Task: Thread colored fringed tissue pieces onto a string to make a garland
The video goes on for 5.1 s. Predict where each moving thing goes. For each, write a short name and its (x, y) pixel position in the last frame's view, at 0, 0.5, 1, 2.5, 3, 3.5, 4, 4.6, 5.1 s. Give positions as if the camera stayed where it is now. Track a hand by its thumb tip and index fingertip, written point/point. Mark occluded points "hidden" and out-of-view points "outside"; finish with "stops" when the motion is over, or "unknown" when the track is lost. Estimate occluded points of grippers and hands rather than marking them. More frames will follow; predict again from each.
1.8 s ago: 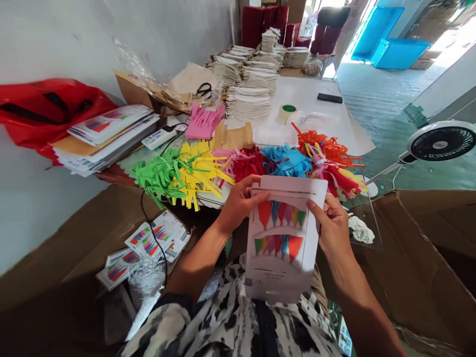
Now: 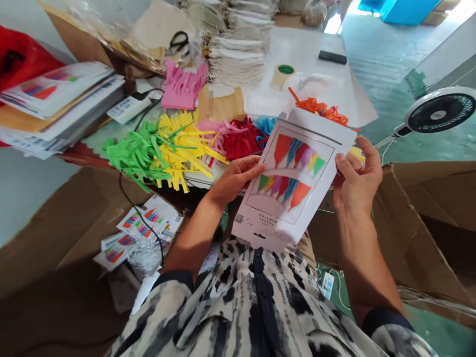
white printed tassel bunting package: (292, 180) (272, 166) (303, 84) (276, 182) (276, 192) (282, 184) (292, 203) (287, 205) (249, 143)
left hand: (267, 166)/(271, 162) (244, 144)/(244, 130) (262, 110)/(252, 125) (295, 153)/(292, 146) (289, 156)/(286, 147) (294, 167)/(283, 153) (305, 184)/(299, 144) (277, 147)/(278, 161) (198, 110)/(207, 117)
right hand: (336, 154)/(357, 139) (307, 169)/(322, 144) (350, 120)/(335, 127) (321, 157)/(338, 157) (327, 152)/(318, 147) (315, 163)/(313, 143) (308, 164)/(306, 171) (293, 159)/(305, 129) (317, 198)/(309, 194)

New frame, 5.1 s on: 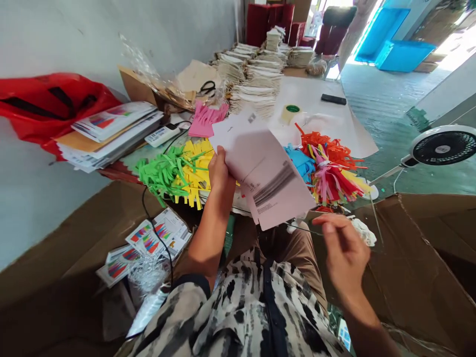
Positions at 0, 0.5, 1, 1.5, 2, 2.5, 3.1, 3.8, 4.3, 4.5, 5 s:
white printed tassel bunting package: (260, 169) (245, 173) (284, 179) (292, 218) (315, 223) (317, 220) (318, 214) (288, 243) (296, 224) (298, 222) (306, 223)
left hand: (221, 141)/(227, 146) (242, 149)/(256, 148) (246, 151)/(254, 149) (285, 175)/(279, 158) (314, 193)/(317, 173) (317, 198)/(324, 173) (314, 195)/(314, 183) (317, 209)/(318, 198) (312, 203)/(307, 197) (308, 196)/(302, 196) (303, 206)/(303, 190)
right hand: (322, 223)/(314, 218) (284, 221)/(279, 216) (335, 191)/(325, 195) (320, 194)/(325, 174) (347, 203)/(361, 185) (352, 205)/(360, 191) (349, 204)/(351, 199) (328, 220)/(322, 209) (329, 216)/(325, 215) (332, 216)/(327, 213) (328, 222)/(331, 201)

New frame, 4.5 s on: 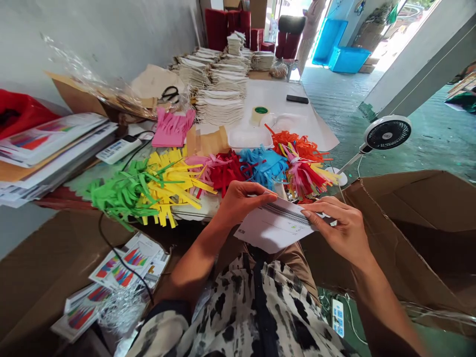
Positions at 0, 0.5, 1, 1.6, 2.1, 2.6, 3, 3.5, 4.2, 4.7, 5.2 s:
white printed tassel bunting package: (274, 224) (282, 224) (291, 225) (284, 225) (257, 221) (268, 246) (270, 250) (271, 252) (269, 259) stops
left hand: (280, 197)/(276, 197) (276, 208)/(276, 192) (287, 216)/(289, 195) (282, 211)/(285, 195) (308, 236)/(299, 185) (256, 185)/(250, 181) (265, 191)/(268, 183) (279, 203)/(278, 195) (275, 209)/(281, 204) (280, 209)/(279, 206) (268, 211)/(278, 202)
right hand: (305, 213)/(300, 210) (303, 218)/(303, 197) (309, 222)/(305, 201) (307, 217)/(309, 213) (304, 193)/(293, 193) (300, 185)/(309, 181) (300, 196)/(293, 192) (295, 198)/(294, 198) (298, 203)/(292, 207) (292, 210)/(291, 208) (302, 210)/(294, 198)

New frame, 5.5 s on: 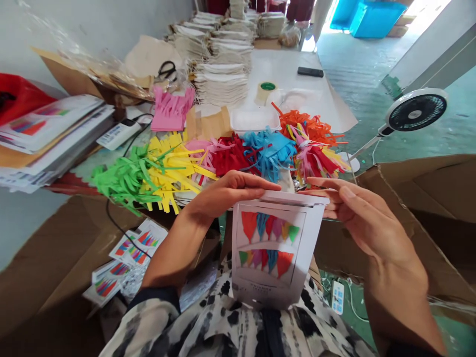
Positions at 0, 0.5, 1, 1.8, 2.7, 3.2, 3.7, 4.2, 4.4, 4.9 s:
white printed tassel bunting package: (272, 246) (273, 246) (274, 246) (274, 166) (281, 161) (233, 150) (232, 160) (225, 195) (245, 182) (263, 213)
left hand: (269, 195)/(279, 189) (273, 193)/(279, 189) (270, 193)/(279, 189) (197, 186)/(230, 178) (240, 205)/(212, 144) (210, 148)/(211, 143) (187, 165)/(215, 152) (214, 165)/(240, 152) (194, 168)/(226, 159) (255, 197)/(261, 207)
right hand: (336, 188)/(312, 180) (320, 196)/(315, 205) (319, 196)/(320, 214) (343, 175)/(353, 177) (284, 205)/(278, 194) (284, 195)/(284, 187) (285, 193)/(285, 187) (272, 213)/(271, 206) (282, 210)/(282, 204) (282, 191)/(284, 171)

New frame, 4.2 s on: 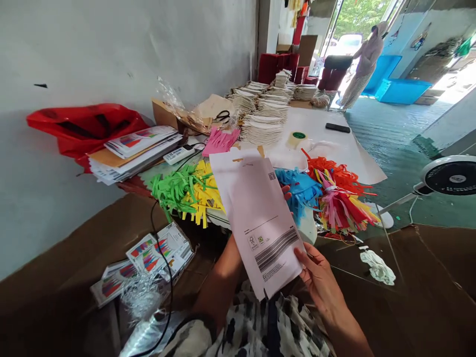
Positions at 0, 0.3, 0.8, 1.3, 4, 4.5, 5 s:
white printed tassel bunting package: (257, 220) (274, 213) (290, 245) (296, 255) (278, 209) (306, 248) (304, 256)
left hand: (257, 193)/(277, 187) (239, 192)/(261, 189) (286, 228)/(286, 239) (289, 229)/(293, 217) (246, 186)/(256, 186) (273, 221)/(276, 233) (272, 223)/(278, 228)
right hand: (297, 249)/(295, 241) (306, 248)/(306, 243) (310, 229)/(315, 210) (317, 225)/(320, 227) unknown

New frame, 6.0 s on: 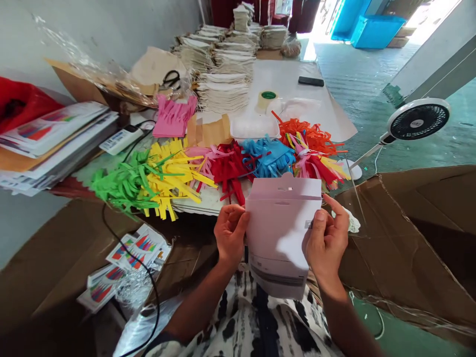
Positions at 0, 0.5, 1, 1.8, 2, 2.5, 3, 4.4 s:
white printed tassel bunting package: (282, 235) (279, 237) (284, 247) (276, 263) (276, 264) (281, 266) (288, 267) (283, 269)
left hand: (247, 212)/(240, 211) (247, 216)/(242, 217) (256, 216)/(249, 204) (258, 225)/(262, 227) (272, 230)/(265, 218) (281, 216)/(263, 235) (289, 262)/(288, 249) (286, 257)/(285, 249)
right hand: (318, 214)/(318, 202) (314, 221)/(315, 218) (318, 225)/(324, 213) (310, 229)/(298, 232) (298, 232)/(300, 230) (289, 240)/(288, 221) (295, 241)/(290, 226) (290, 245)/(287, 234)

